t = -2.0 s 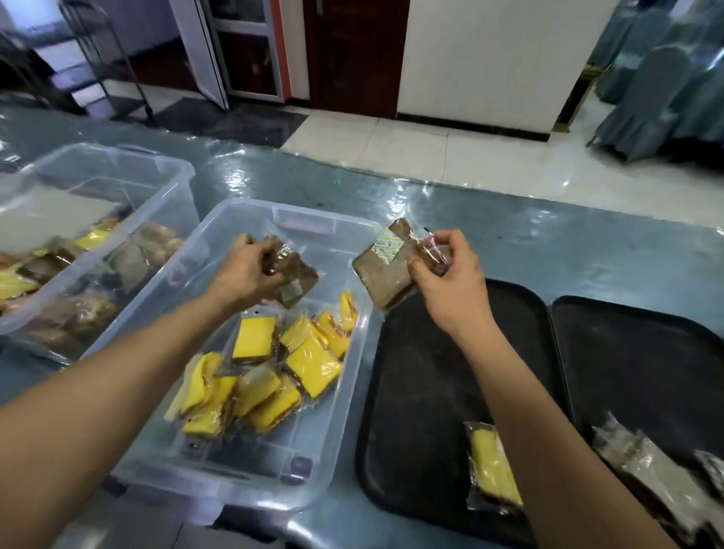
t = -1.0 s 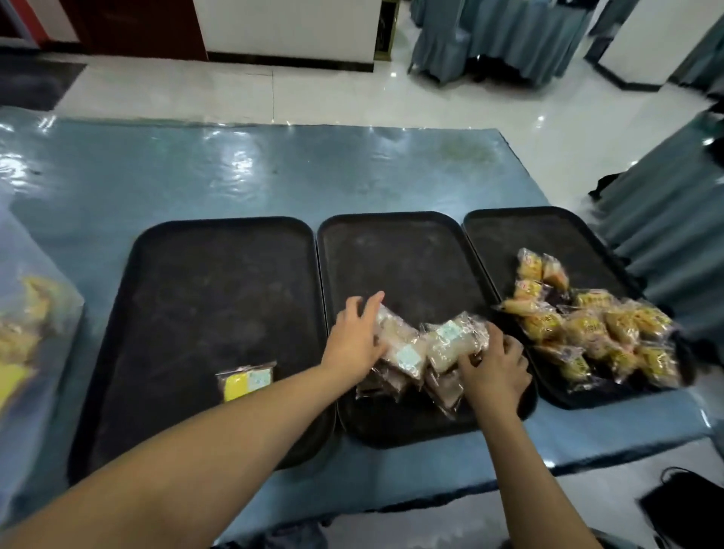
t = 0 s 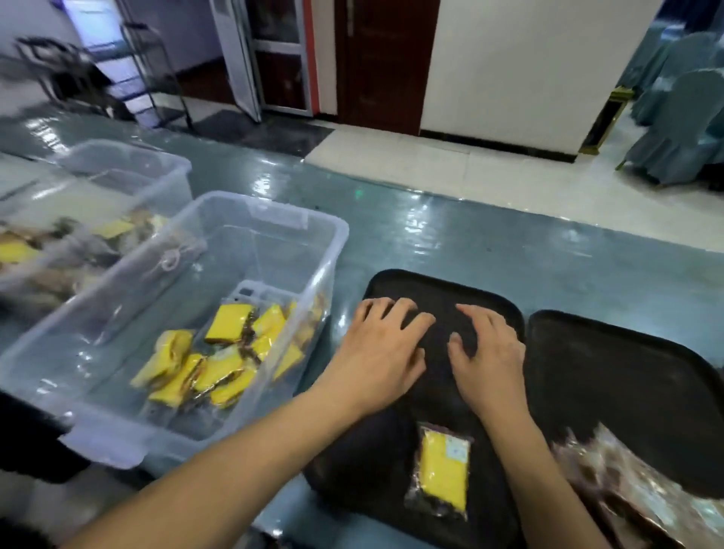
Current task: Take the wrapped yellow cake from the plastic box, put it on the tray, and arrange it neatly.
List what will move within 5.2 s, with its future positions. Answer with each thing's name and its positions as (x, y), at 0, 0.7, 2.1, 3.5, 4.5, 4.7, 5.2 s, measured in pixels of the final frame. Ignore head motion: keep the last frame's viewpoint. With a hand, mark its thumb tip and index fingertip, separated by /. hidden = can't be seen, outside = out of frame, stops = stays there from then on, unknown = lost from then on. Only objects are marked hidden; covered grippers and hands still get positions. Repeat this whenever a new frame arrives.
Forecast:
wrapped yellow cake: hidden hidden hidden (402, 384) (374, 446) stops
left hand: (420, 353)/(429, 319) (172, 336)/(202, 321) (217, 336)/(223, 319) (403, 387)/(380, 374) (383, 389)/(386, 358) (311, 320)/(319, 296) (205, 355)/(236, 332)
right hand: (454, 338)/(458, 309) (240, 302)/(242, 278) (265, 336)/(281, 316) (496, 421)/(505, 422) (426, 367)/(436, 339) (357, 296)/(363, 272) (231, 309)/(245, 297)

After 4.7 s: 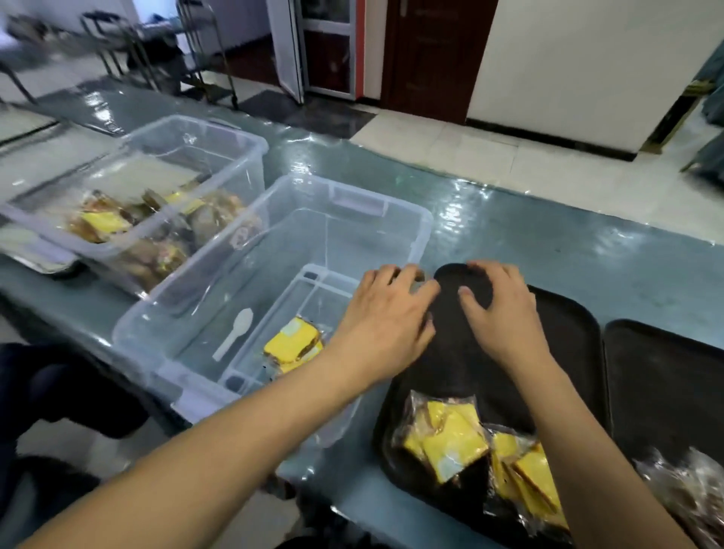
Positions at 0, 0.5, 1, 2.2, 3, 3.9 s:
wrapped yellow cake: (291, 338) (290, 339) (284, 336) (410, 239) (473, 418) (466, 358)
wrapped yellow cake: (303, 358) (303, 358) (292, 364) (479, 261) (557, 463) (564, 460)
left hand: (427, 314)/(432, 290) (283, 335)/(310, 315) (275, 344)/(291, 312) (414, 215)/(416, 196) (465, 493)/(464, 450) (443, 374)/(445, 355)
right hand: (461, 291)/(467, 267) (319, 293)/(329, 282) (303, 354)/(333, 334) (514, 255)/(519, 240) (579, 442)/(590, 420) (464, 382)/(468, 373)

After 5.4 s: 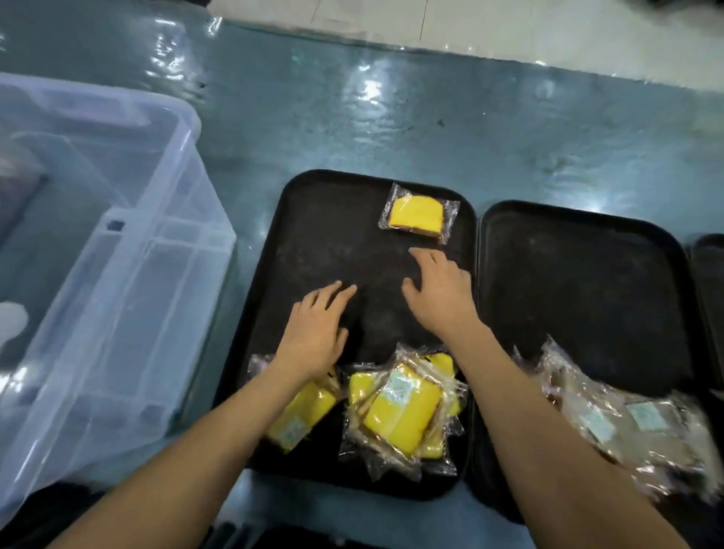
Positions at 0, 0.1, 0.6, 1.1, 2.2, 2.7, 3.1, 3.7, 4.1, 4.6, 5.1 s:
wrapped yellow cake: (301, 414) (301, 414) (299, 388) (299, 352) (325, 259) (333, 197) stops
wrapped yellow cake: hidden hidden hidden (304, 372) (304, 372) (304, 372) (304, 372) (304, 372) (293, 360) (296, 375) (327, 312)
left hand: (342, 331)/(351, 287) (313, 381)/(324, 340) (263, 474)/(289, 414) (238, 426)/(246, 383) (316, 292)/(313, 262) (317, 237)/(320, 201) (315, 251)/(313, 216) (271, 493)/(281, 434) (273, 461)/(285, 405) (249, 473)/(266, 410) (319, 370)/(317, 333)
right hand: (406, 279)/(412, 249) (384, 310)/(387, 280) (308, 446)/(309, 376) (321, 361)/(305, 373) (343, 295)/(339, 255) (339, 232)/(347, 197) (346, 245)/(348, 213) (306, 419)/(313, 380) (301, 379)/(310, 344) (287, 421)/(289, 398) (334, 340)/(339, 306)

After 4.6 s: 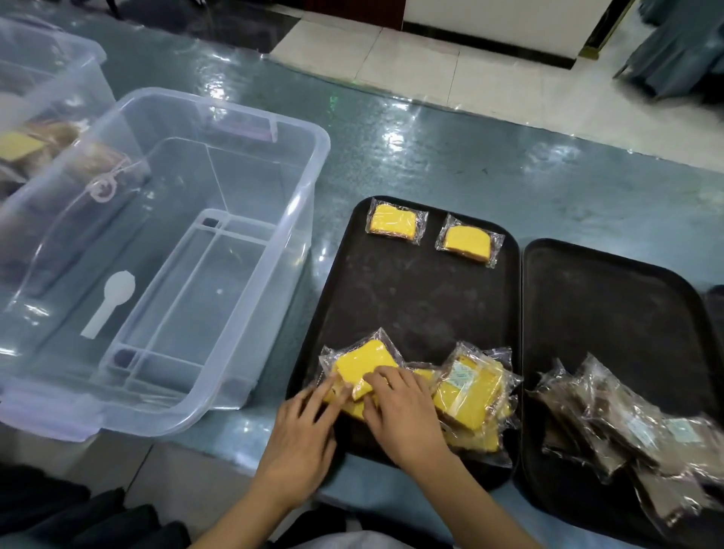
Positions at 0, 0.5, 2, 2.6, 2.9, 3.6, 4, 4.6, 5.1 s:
wrapped yellow cake: (469, 391) hidden (456, 383) (376, 359) (379, 329) (386, 255) stops
wrapped yellow cake: (365, 363) (390, 314) (467, 278) stops
wrapped yellow cake: (345, 401) (345, 401) (345, 401) (345, 401) (345, 401) (345, 401) (360, 389) (365, 342) (378, 304)
wrapped yellow cake: hidden hidden (480, 373) (480, 373) (480, 373) (480, 373) (436, 336) (441, 353) (427, 369)
left hand: (327, 443)/(347, 387) (387, 361)/(384, 330) (437, 408)/(452, 380) (362, 422)/(366, 387) (369, 372)/(365, 351) (376, 286)/(372, 265) (350, 394)/(359, 372) (367, 395)/(364, 357) (380, 355)/(389, 320)
right hand: (366, 398)/(365, 380) (400, 336)/(403, 309) (479, 389)/(474, 372) (394, 386)/(393, 367) (389, 364)/(396, 330) (400, 290)/(398, 263) (429, 355)/(417, 338) (425, 377)/(427, 354) (435, 400)/(428, 399)

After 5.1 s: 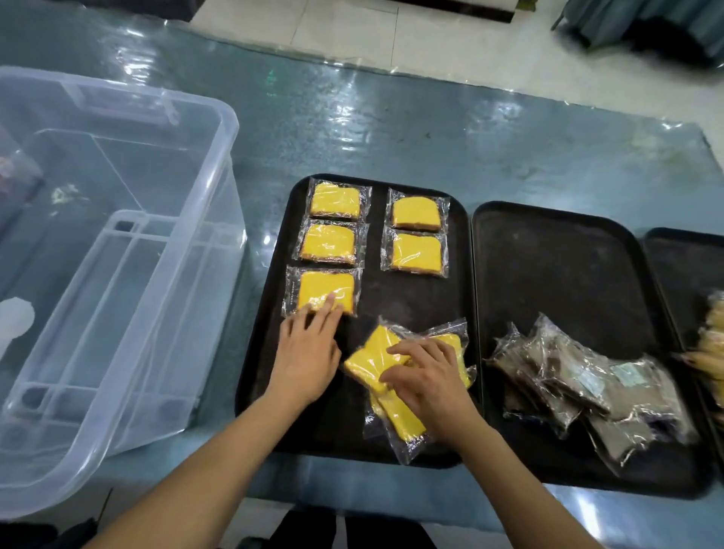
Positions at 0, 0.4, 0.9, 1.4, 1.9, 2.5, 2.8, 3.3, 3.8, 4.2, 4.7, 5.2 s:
wrapped yellow cake: (377, 358) (374, 385) (314, 362) stops
wrapped yellow cake: (416, 393) (416, 393) (416, 393) (420, 403) (414, 369) (414, 336) (424, 342) (414, 352) (414, 302) (414, 302) (416, 293) (416, 293)
left hand: (333, 347)/(338, 308) (362, 382)/(363, 356) (316, 414)/(320, 375) (387, 439)/(400, 415) (389, 405)/(401, 373) (386, 348)/(388, 328) (393, 361)/(397, 342) (393, 385)/(400, 362) (406, 347)/(407, 313) (338, 341)/(339, 307) (339, 334)/(338, 301) (384, 443)/(392, 402)
right hand: (392, 386)/(385, 386) (405, 373)/(395, 367) (335, 408)/(334, 365) (452, 436)/(447, 411) (434, 445)/(431, 409) (443, 386)/(439, 362) (457, 361)/(457, 344) (427, 390)/(421, 372) (425, 326)/(429, 298) (405, 337)/(409, 309) (411, 340)/(415, 312) (429, 447)/(450, 414)

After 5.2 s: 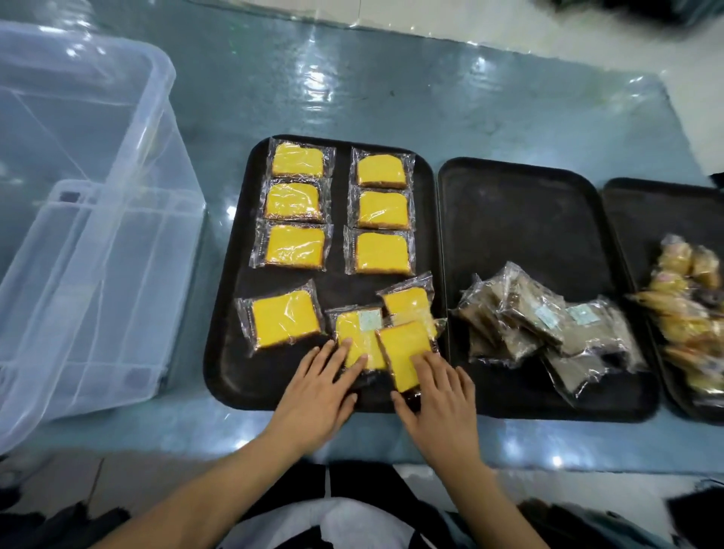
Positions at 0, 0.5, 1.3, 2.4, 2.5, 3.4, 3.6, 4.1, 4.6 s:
wrapped yellow cake: (284, 317) (284, 317) (286, 298) stops
wrapped yellow cake: (360, 337) (360, 337) (348, 353) (275, 362) (274, 360) (278, 354) stops
wrapped yellow cake: (407, 353) (409, 307) (412, 323) (405, 319) (382, 349) (382, 374) stops
wrapped yellow cake: (408, 306) (408, 306) (408, 306) (408, 306) (408, 306) (394, 307) (383, 304) (385, 304) (393, 304)
left hand: (354, 394)/(361, 356) (332, 395)/(342, 366) (278, 352)/(278, 316) (283, 395)/(282, 378) (301, 390)/(301, 371) (361, 389)/(378, 359) (362, 355)/(369, 330) (361, 333)/(369, 295) (307, 355)/(305, 324)
right hand: (398, 394)/(417, 363) (407, 343)/(420, 306) (372, 349)/(366, 341) (410, 355)/(415, 309) (394, 383)/(389, 340) (409, 343)/(383, 323) (397, 334)/(385, 305) (390, 329)/(402, 296) (365, 348)/(376, 309)

